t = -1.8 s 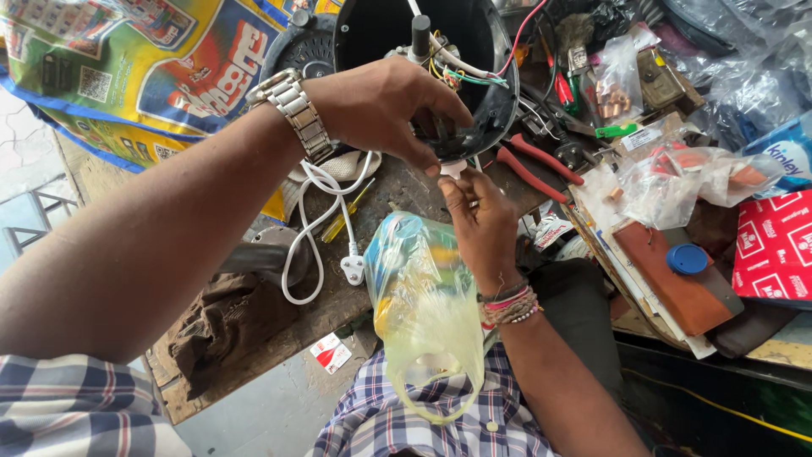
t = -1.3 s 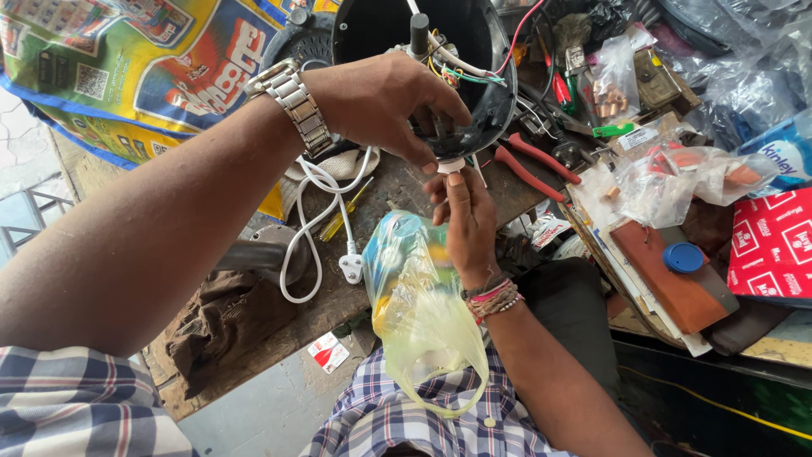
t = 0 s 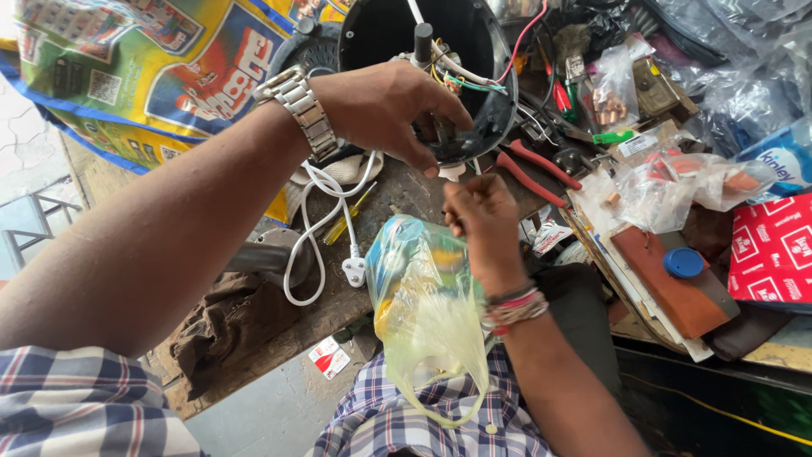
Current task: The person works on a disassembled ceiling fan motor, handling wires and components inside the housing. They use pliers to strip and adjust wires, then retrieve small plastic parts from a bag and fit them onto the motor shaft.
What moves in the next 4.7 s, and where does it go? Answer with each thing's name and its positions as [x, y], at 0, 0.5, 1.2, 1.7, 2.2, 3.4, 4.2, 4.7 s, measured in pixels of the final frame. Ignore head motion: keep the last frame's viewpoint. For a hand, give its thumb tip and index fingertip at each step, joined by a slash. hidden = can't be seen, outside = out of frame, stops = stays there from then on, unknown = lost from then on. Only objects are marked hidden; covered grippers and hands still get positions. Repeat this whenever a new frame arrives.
right hand: [452, 185]/[457, 192] [465, 178]/[441, 184] [457, 181]/[442, 174] [452, 185]/[445, 173] [449, 185]/[446, 176] [441, 189]/[448, 182] [442, 186]/[442, 186] [452, 184]/[440, 181]

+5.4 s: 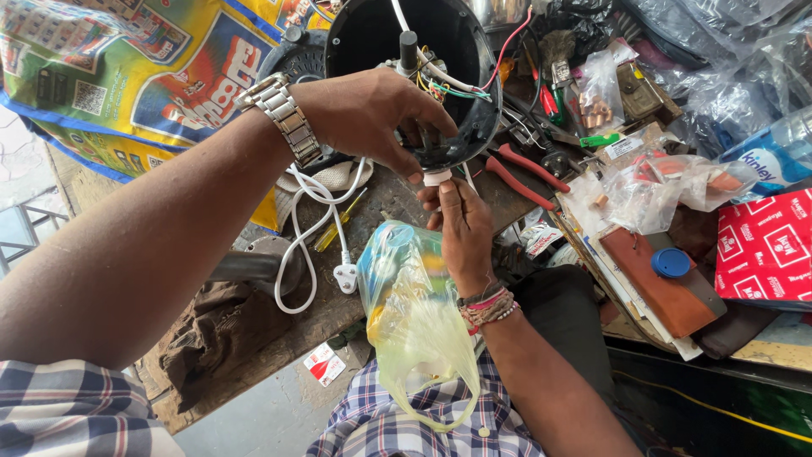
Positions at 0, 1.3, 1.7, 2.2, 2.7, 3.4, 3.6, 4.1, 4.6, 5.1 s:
right hand: [444, 183]/[427, 185] [440, 192]/[431, 194] [449, 188]/[428, 188] [449, 187]/[429, 193] [432, 189]/[435, 182] [425, 198]/[420, 191] [454, 186]/[426, 184] [444, 188]/[431, 182] stops

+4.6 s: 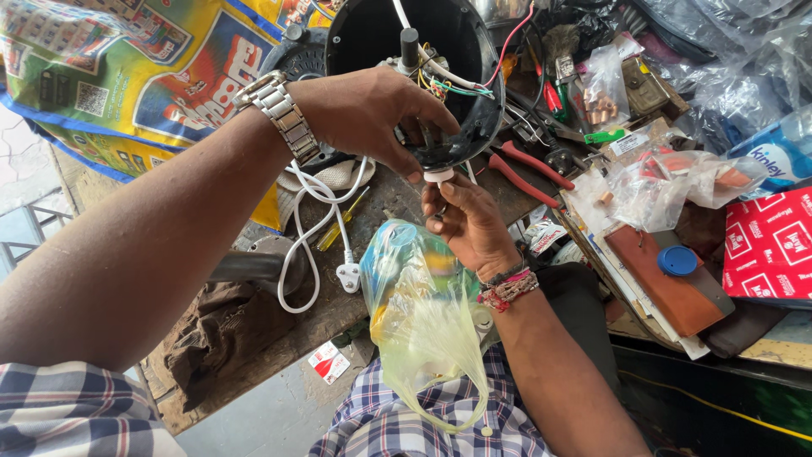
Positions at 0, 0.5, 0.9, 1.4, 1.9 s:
left hand: [414, 181]/[453, 128] [413, 180]/[452, 128] [413, 181]/[453, 129] [412, 182]/[463, 102] [416, 183]/[454, 93]
right hand: [447, 187]/[436, 179] [445, 188]/[436, 182] [443, 189]/[436, 186] [448, 192]/[448, 146] [448, 177]/[448, 147]

